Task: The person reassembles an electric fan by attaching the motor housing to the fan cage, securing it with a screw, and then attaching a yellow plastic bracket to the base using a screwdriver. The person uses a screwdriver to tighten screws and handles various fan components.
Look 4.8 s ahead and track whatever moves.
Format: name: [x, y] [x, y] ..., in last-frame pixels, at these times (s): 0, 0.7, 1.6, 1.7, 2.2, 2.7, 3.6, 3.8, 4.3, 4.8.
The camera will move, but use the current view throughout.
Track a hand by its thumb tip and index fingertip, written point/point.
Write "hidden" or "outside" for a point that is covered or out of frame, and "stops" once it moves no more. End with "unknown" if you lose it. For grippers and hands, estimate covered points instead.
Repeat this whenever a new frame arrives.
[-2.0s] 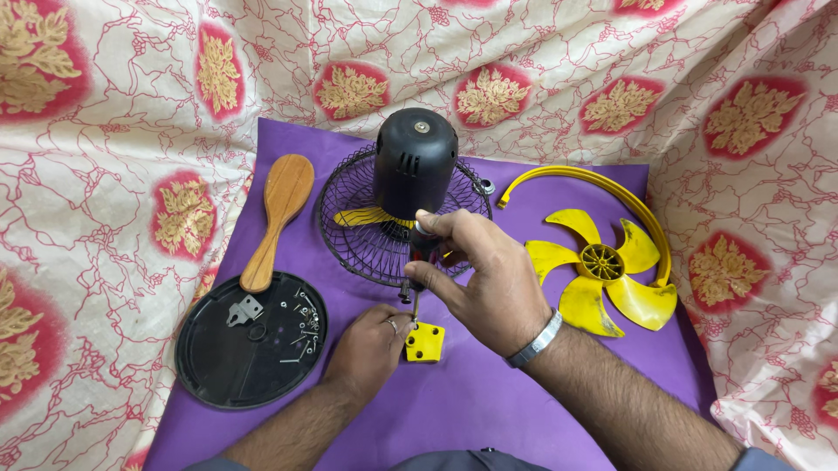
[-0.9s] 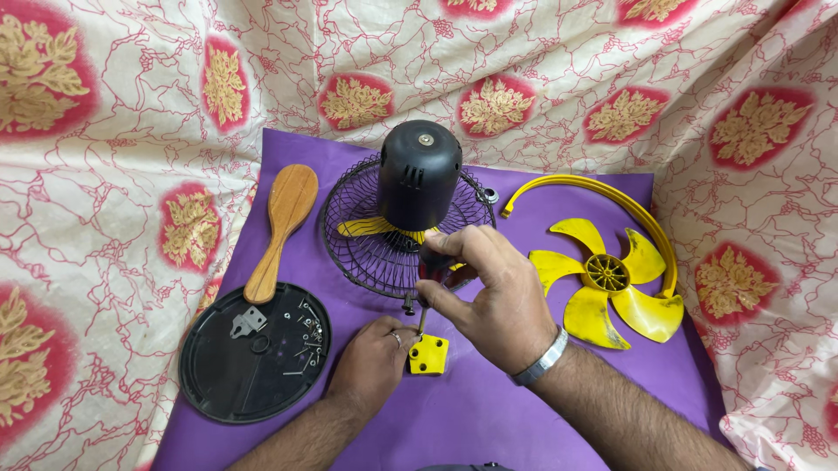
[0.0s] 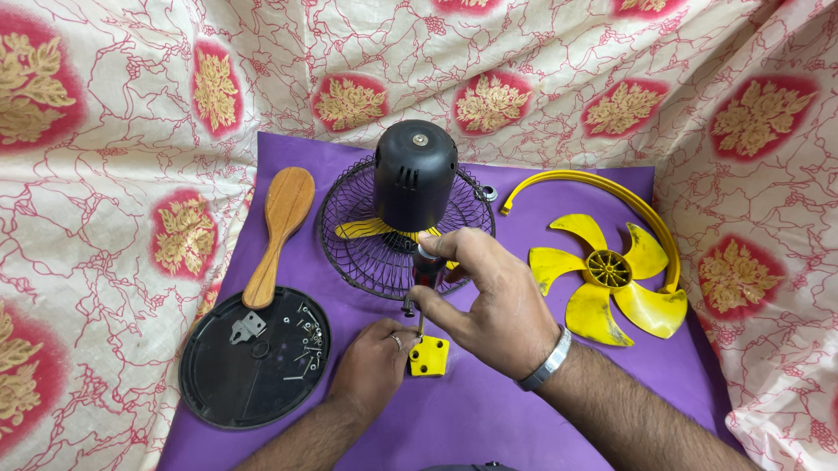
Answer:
right hand: [417, 296]/[428, 245] [421, 296]/[432, 245] [415, 296]/[428, 248] [412, 296]/[432, 248] [409, 299]/[425, 250] [411, 295]/[431, 246] [421, 290]/[442, 248] [421, 296]/[434, 247] [432, 292]/[452, 243] [420, 297]/[429, 247]

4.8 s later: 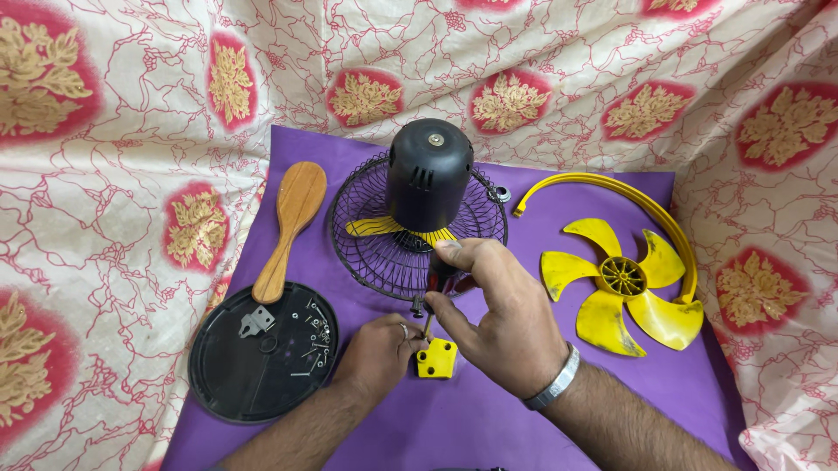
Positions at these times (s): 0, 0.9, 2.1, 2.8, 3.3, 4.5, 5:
red and black screwdriver: [437, 280] [430, 284] [429, 283] [416, 280] [420, 278] [428, 282] [425, 284]
right hand: [433, 300]/[445, 251] [422, 304]/[428, 254] [420, 298]/[426, 249] [417, 303]/[416, 247] [414, 297]/[424, 244] [420, 299]/[432, 253] [416, 307]/[425, 256]

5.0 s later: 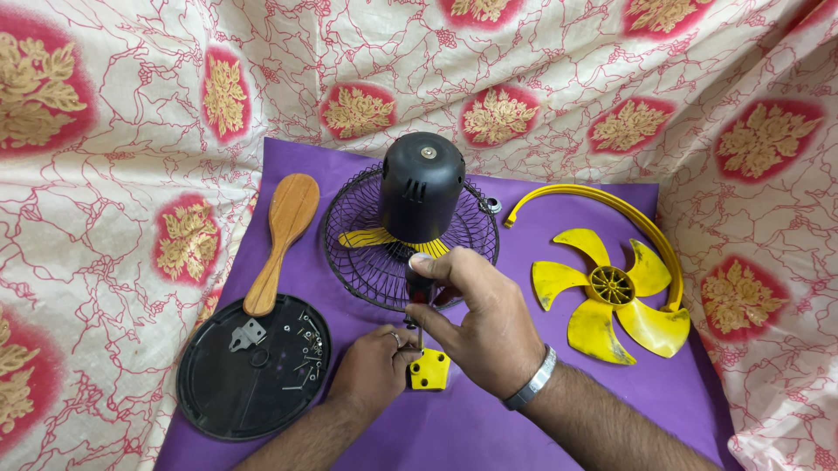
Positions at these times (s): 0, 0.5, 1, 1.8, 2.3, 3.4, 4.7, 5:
right hand: [412, 314]/[420, 264] [416, 308]/[432, 264] [414, 313]/[421, 261] [419, 312]/[430, 257] [424, 312]/[431, 259] [420, 308]/[435, 259] [429, 305]/[436, 253] [426, 305]/[440, 252]

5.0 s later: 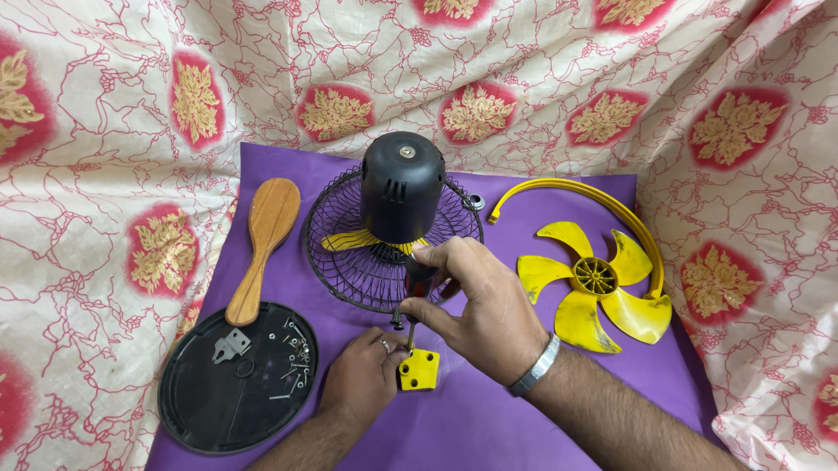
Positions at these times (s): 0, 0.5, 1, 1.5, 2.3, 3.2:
red and black screwdriver: [418, 288] [412, 287] [416, 288] [421, 288] [427, 283] [516, 326]
right hand: [410, 309]/[421, 254] [409, 311]/[411, 256] [408, 308]/[416, 255] [410, 312]/[425, 255] [416, 299]/[441, 249] [676, 271]/[657, 268]

